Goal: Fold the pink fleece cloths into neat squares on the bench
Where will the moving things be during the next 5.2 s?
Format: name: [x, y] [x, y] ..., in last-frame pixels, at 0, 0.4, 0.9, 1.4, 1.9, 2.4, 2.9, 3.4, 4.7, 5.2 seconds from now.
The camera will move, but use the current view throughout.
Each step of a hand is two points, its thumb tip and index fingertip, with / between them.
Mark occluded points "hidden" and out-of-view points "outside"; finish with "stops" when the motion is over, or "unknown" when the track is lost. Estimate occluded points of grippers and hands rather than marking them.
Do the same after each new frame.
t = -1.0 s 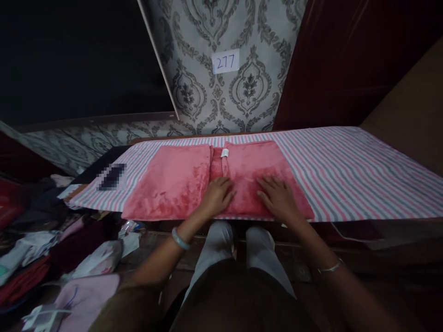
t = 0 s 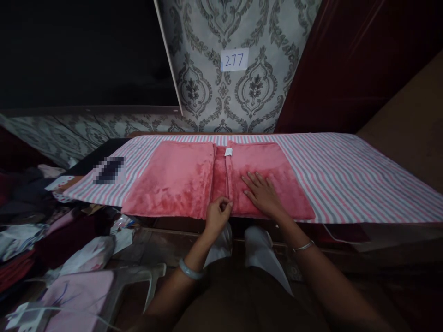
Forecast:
left hand: [234, 202]/[230, 207] [231, 202]/[226, 208] [238, 205]/[228, 211] [236, 202]/[227, 209] [233, 207]/[228, 205] [202, 202]/[200, 190] [208, 199]/[204, 187] [214, 156]/[207, 153] [214, 150]/[211, 151] [240, 198]/[239, 180]
right hand: [245, 190]/[242, 177] [244, 190]/[242, 178] [245, 190]/[242, 177] [244, 190]/[241, 177] [243, 178]/[238, 171] [227, 158]/[228, 146] [239, 155]/[236, 153] [237, 160]/[236, 156] stops

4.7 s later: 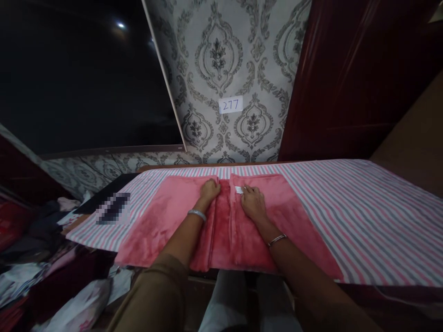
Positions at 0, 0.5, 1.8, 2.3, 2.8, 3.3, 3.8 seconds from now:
pink fleece cloth: [224, 219] [222, 215] [219, 225] [220, 220] [242, 213] [262, 219] [275, 220]
left hand: [218, 183]/[215, 184] [247, 242]/[246, 219] [129, 232]/[128, 225] [144, 199]/[152, 198] [197, 150]/[195, 152] [275, 189]/[272, 188] unknown
right hand: [243, 194]/[241, 188] [243, 194]/[241, 188] [147, 274]/[146, 229] [157, 237]/[143, 215] [210, 220]/[214, 189] [340, 245]/[325, 230] [323, 247]/[322, 229]

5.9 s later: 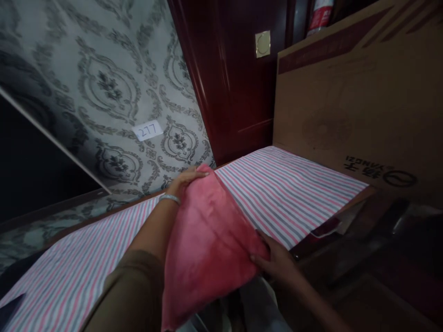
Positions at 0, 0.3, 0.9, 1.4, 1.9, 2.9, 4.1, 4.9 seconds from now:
pink fleece cloth: [207, 240] [182, 226] [159, 206] [199, 233] [192, 240] stops
left hand: [209, 175]/[205, 175] [129, 159]/[135, 148] [72, 195]/[70, 190] [136, 303]/[149, 292] [142, 242]/[143, 224] unknown
right hand: [252, 255]/[251, 233] [251, 234]/[249, 223] [216, 159]/[213, 150] [261, 256]/[244, 251] [217, 221]/[216, 196] [201, 216]/[204, 202] [203, 248]/[198, 230] [223, 235]/[224, 217]

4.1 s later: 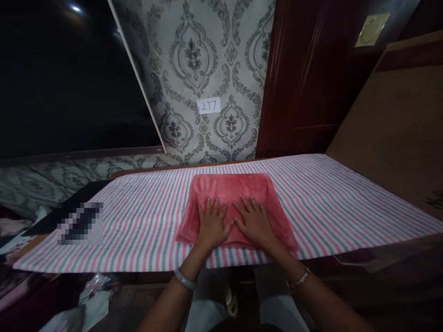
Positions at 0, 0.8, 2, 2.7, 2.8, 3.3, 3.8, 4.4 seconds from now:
left hand: [231, 221]/[227, 204] [205, 217]/[198, 204] [201, 215]/[197, 202] [202, 214]/[197, 202] [202, 214]/[197, 202] [202, 214]/[197, 202] [232, 240]/[236, 219] [201, 236]/[213, 219]
right hand: [238, 218]/[234, 203] [258, 214]/[260, 200] [266, 210]/[271, 195] [266, 210]/[271, 195] [267, 210]/[271, 195] [267, 210]/[271, 196] [251, 237]/[245, 217] [256, 239]/[246, 218]

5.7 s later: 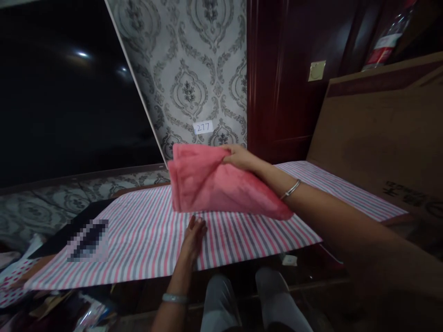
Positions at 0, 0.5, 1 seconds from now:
pink fleece cloth: [221, 184] [239, 226] [239, 225]
left hand: [200, 218]/[197, 214] [203, 220]/[206, 221] [204, 221]/[203, 218]
right hand: [221, 162]/[212, 155] [260, 198]/[257, 200] [270, 199]/[258, 204]

